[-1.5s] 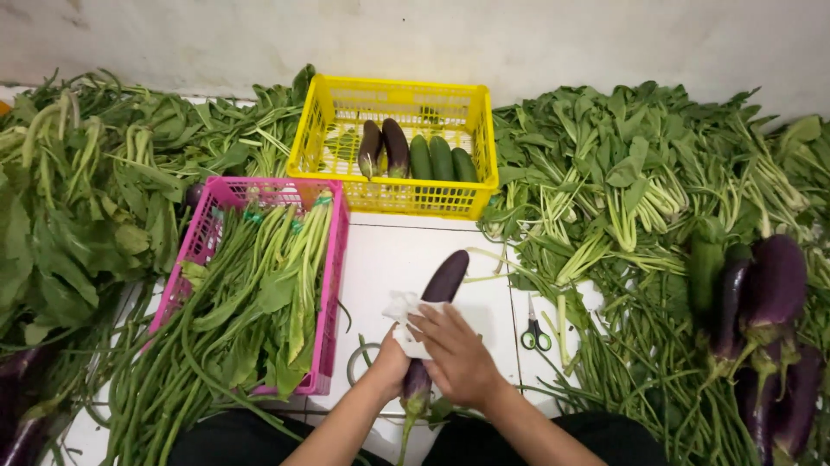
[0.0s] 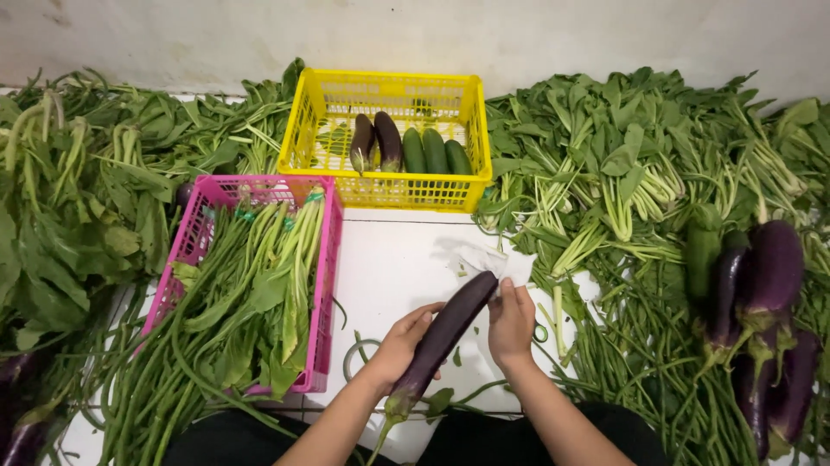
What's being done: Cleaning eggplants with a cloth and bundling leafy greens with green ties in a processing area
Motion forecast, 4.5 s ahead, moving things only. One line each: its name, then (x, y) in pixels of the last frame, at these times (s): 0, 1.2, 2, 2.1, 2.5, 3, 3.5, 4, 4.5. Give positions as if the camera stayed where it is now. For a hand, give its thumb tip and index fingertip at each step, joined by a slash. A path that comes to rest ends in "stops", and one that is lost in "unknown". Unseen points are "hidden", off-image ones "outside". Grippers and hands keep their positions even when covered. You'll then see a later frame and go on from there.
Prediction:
long purple eggplant: (442, 337) (414, 329) (415, 309) (418, 297) (433, 347) (438, 351) (440, 337) (444, 333) (427, 320)
white cloth: (490, 263) (421, 291) (395, 336) (394, 330) (454, 280) (455, 276) (458, 283) (451, 279) (483, 265)
left hand: (430, 314)/(448, 307) (400, 308)/(415, 302) (404, 307)/(409, 295) (405, 310)/(413, 301) (434, 313)/(449, 312) (436, 318)/(448, 306) (434, 320)/(431, 319) (430, 313)/(421, 318) (411, 295)/(415, 284)
right hand: (511, 282)/(500, 296) (444, 331)/(422, 295) (415, 396)/(390, 357) (419, 379)/(391, 344) (478, 297)/(465, 270) (474, 301)/(455, 276) (503, 281)/(474, 278) (496, 285)/(474, 277) (496, 285)/(482, 282)

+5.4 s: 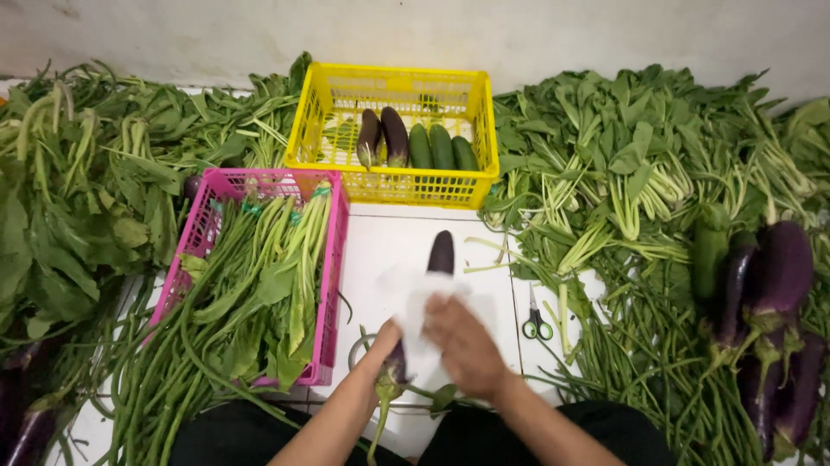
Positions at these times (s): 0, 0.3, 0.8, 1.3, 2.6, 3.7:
long purple eggplant: (416, 315) (421, 297) (457, 338) (455, 339) (412, 297) (436, 247)
white cloth: (425, 304) (409, 323) (486, 261) (492, 250) (441, 331) (443, 362)
left hand: (408, 317)/(419, 317) (417, 308)/(432, 309) (451, 318)/(466, 299) (449, 316)/(466, 307) (396, 283)/(410, 272) (426, 326)/(436, 322)
right hand: (445, 346)/(421, 325) (434, 338)/(421, 331) (513, 279)/(499, 266) (520, 289)/(515, 269) (456, 347)/(455, 337) (443, 277)/(439, 261)

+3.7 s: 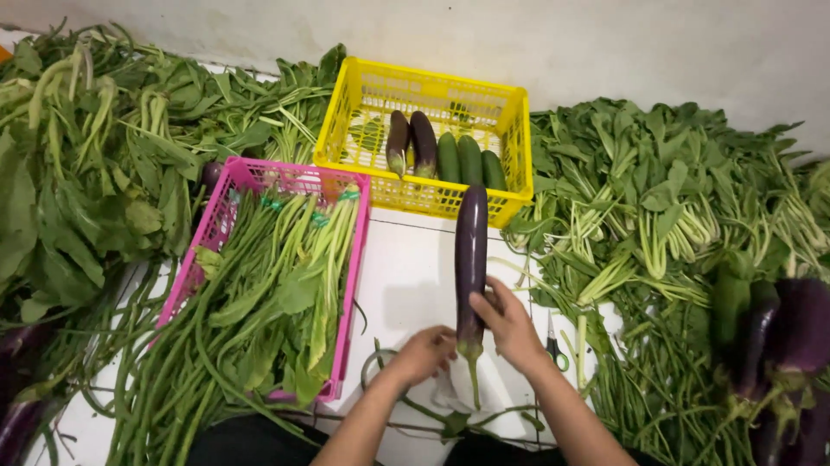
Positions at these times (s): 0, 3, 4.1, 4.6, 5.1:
long purple eggplant: (471, 268) (424, 144) stops
white cloth: (464, 386) hidden (461, 367) stops
small brownish eggplant: (397, 141) (366, 130) (373, 138) stops
small dark purple eggplant: (423, 142) (390, 130) (394, 140) stops
left hand: (449, 346)/(458, 343) (451, 409)/(455, 404) (439, 353)/(448, 342) (446, 355)/(452, 346) (446, 354)/(453, 347)
right hand: (476, 300)/(471, 282) (358, 153)/(364, 146) (488, 381)/(483, 370) (484, 373)/(479, 367) (484, 371)/(481, 367)

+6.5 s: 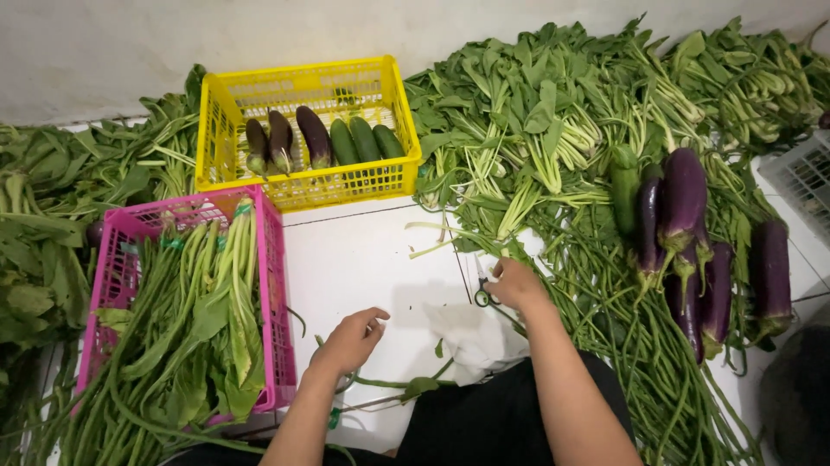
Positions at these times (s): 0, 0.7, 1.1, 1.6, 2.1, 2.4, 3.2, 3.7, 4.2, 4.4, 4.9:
leafy green with thick pale stems: (542, 140) (542, 140) (544, 131) (579, 172) (527, 271) (522, 265) (350, 366) (369, 359) (367, 360) (367, 360) (365, 375)
left hand: (378, 328)/(387, 320) (391, 329)/(399, 322) (390, 324)/(399, 317) (383, 309)/(394, 318) (375, 302)/(392, 317) (351, 294)/(387, 307) (282, 298)/(370, 278) (305, 285)/(378, 280) (307, 283)/(381, 278) (311, 279)/(384, 273) (315, 280)/(390, 276)
right hand: (487, 287)/(496, 279) (541, 188)/(561, 178) (552, 179)/(566, 175) (640, 128)/(627, 131) (577, 206)/(551, 216) (539, 224)/(555, 208) (338, 336)/(339, 325) (402, 278)/(393, 274) (423, 278)/(417, 274) (424, 292)/(418, 288) (430, 298)/(425, 292)

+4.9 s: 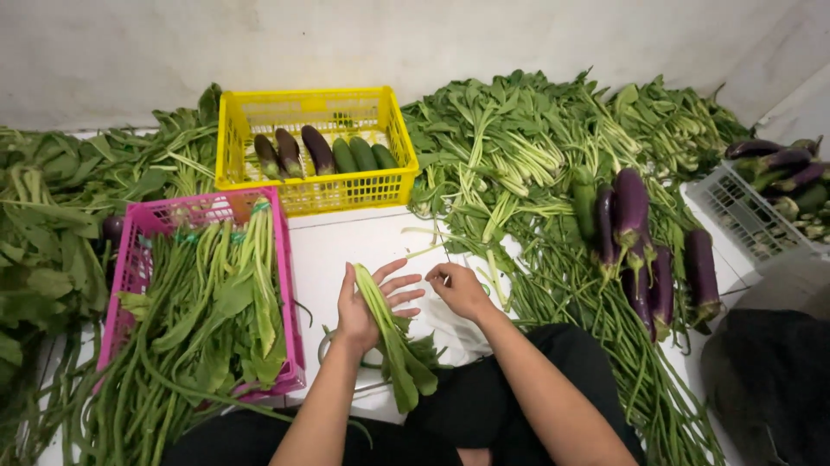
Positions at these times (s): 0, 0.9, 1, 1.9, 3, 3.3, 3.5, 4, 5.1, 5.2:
leafy green with thick pale stems: (390, 337) (390, 335) (390, 336) (386, 327) (385, 313) (381, 310) (382, 310) (387, 323) (383, 331) (381, 333)
slender leafy green stalk: hidden hidden hidden hidden hidden hidden (483, 170) (506, 156) (451, 297) (415, 321)
right hand: (434, 284)/(429, 280) (441, 273)/(434, 270) (440, 271)/(434, 269) (520, 200)/(516, 196) (531, 176)/(526, 163) (499, 177)/(497, 165) (496, 180)/(494, 170) (517, 162)/(526, 143) (435, 237)/(427, 220) (387, 271)/(385, 245)

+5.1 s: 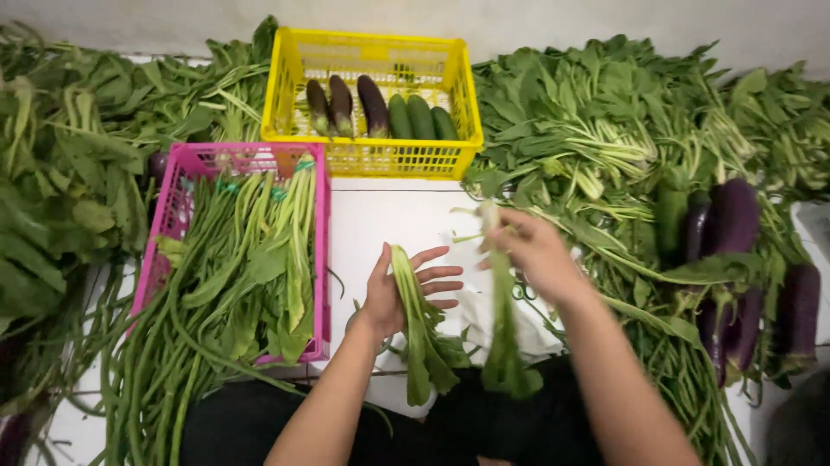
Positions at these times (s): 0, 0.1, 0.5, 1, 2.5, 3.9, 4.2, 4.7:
leafy green with thick pale stems: (419, 324) (417, 325) (418, 321) (424, 327) (421, 318) (412, 310) (403, 314) (398, 314)
slender leafy green stalk: (502, 304) (457, 322) (432, 316) (436, 318) (433, 308) (422, 287) (454, 253) (494, 237)
long-stemmed leafy green: hidden hidden hidden hidden (543, 139) (542, 163) stops
left hand: (382, 240)/(445, 249) (383, 244)/(440, 253) (379, 242)/(432, 247) (379, 240)/(438, 247) (383, 238)/(435, 245) (352, 234)/(417, 223) (361, 234)/(422, 230) (340, 231)/(384, 257)
right hand: (495, 234)/(488, 211) (434, 262)/(435, 231) (461, 260)/(461, 240) (529, 244)/(535, 224) (557, 205)/(561, 193) (413, 290)/(413, 268) (447, 256)/(448, 234) (495, 221)/(499, 205)

